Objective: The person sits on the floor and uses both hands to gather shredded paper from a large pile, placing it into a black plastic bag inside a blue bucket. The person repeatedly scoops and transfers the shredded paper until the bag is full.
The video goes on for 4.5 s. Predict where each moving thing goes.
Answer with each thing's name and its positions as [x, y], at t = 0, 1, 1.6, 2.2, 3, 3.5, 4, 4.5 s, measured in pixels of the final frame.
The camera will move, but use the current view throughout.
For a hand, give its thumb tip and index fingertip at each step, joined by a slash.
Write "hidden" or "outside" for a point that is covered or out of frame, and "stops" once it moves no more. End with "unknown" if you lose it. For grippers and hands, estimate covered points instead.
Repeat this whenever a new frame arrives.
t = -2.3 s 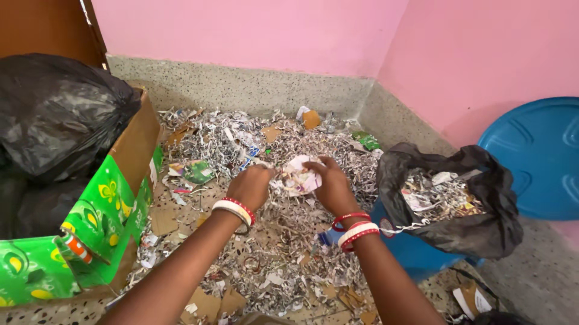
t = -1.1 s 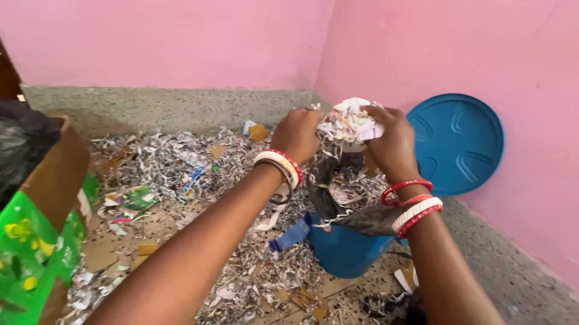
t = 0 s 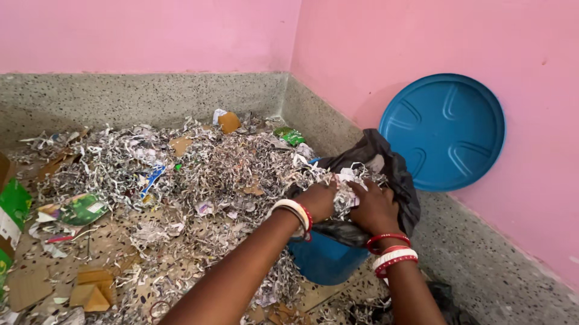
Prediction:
black plastic bag: [375, 185] [361, 193] [360, 193] stops
white paper strip: hidden hidden hidden [324, 167] [294, 177] [322, 165] [335, 174] [340, 168]
left hand: [328, 203]/[331, 178] [290, 177]/[287, 163] [289, 180]/[283, 151] [308, 173]/[293, 179] [299, 198]/[298, 193] [297, 199]/[291, 188] [308, 181]/[313, 175] [320, 173]/[318, 159]
right hand: [355, 213]/[349, 183] [296, 169]/[307, 144] [308, 167]/[305, 151] [345, 180]/[333, 177] [303, 174]/[302, 164] [344, 161]/[338, 155] [358, 168]/[353, 167] [347, 180]/[342, 172]

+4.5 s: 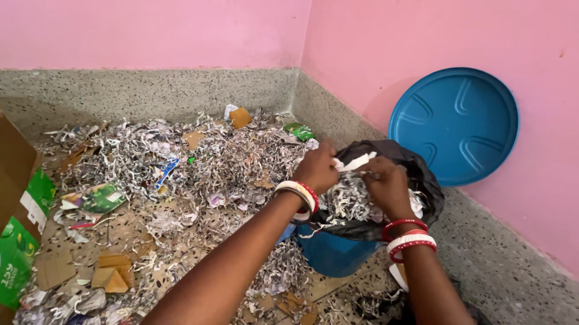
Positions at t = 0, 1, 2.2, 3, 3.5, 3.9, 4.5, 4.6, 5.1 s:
black plastic bag: [373, 192] [365, 187] [381, 187] [383, 185] [377, 187] [365, 194] stops
bunch of shredded paper strips: hidden hidden [246, 161] [246, 161] [246, 161] [246, 161] [246, 161] [246, 161] [248, 177]
white paper strip: [356, 162] [306, 161] stops
left hand: [335, 168]/[333, 154] [295, 154]/[299, 147] [345, 224]/[342, 219] [313, 217]/[323, 192] [250, 200]/[260, 175] [228, 196]/[234, 170] [224, 187]/[233, 168] [225, 189]/[234, 170] [226, 196]/[237, 174]
right hand: [362, 175]/[357, 167] [335, 200]/[319, 190] [420, 201]/[410, 187] [357, 174]/[343, 159] [286, 172]/[279, 163] [258, 173]/[244, 162] [255, 185]/[251, 167] [253, 188]/[252, 168] [252, 199]/[271, 177]

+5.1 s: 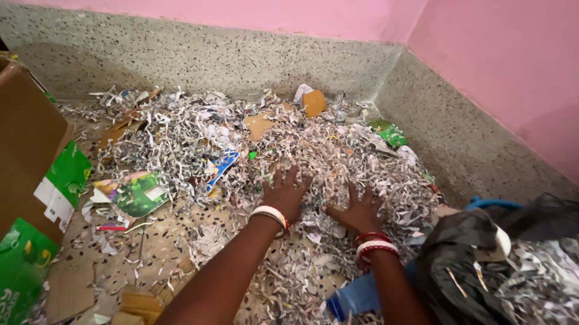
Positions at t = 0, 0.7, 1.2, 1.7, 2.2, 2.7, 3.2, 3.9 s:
bunch of shredded paper strips: [323, 181] [287, 202] [259, 224] [258, 255] [266, 270] [265, 272] [278, 259] [253, 281]
left hand: [293, 204]/[311, 176] [263, 245]/[270, 208] [227, 260]/[237, 224] [223, 293]/[235, 254] [213, 307]/[237, 281] [202, 308]/[222, 285] [201, 293]/[228, 259] [214, 309]/[226, 270]
right hand: [323, 211]/[350, 183] [293, 236]/[313, 204] [261, 263]/[282, 220] [264, 303]/[284, 248] [293, 309]/[292, 262] [311, 289]/[303, 260] [327, 252]/[324, 237] [281, 316]/[268, 263]

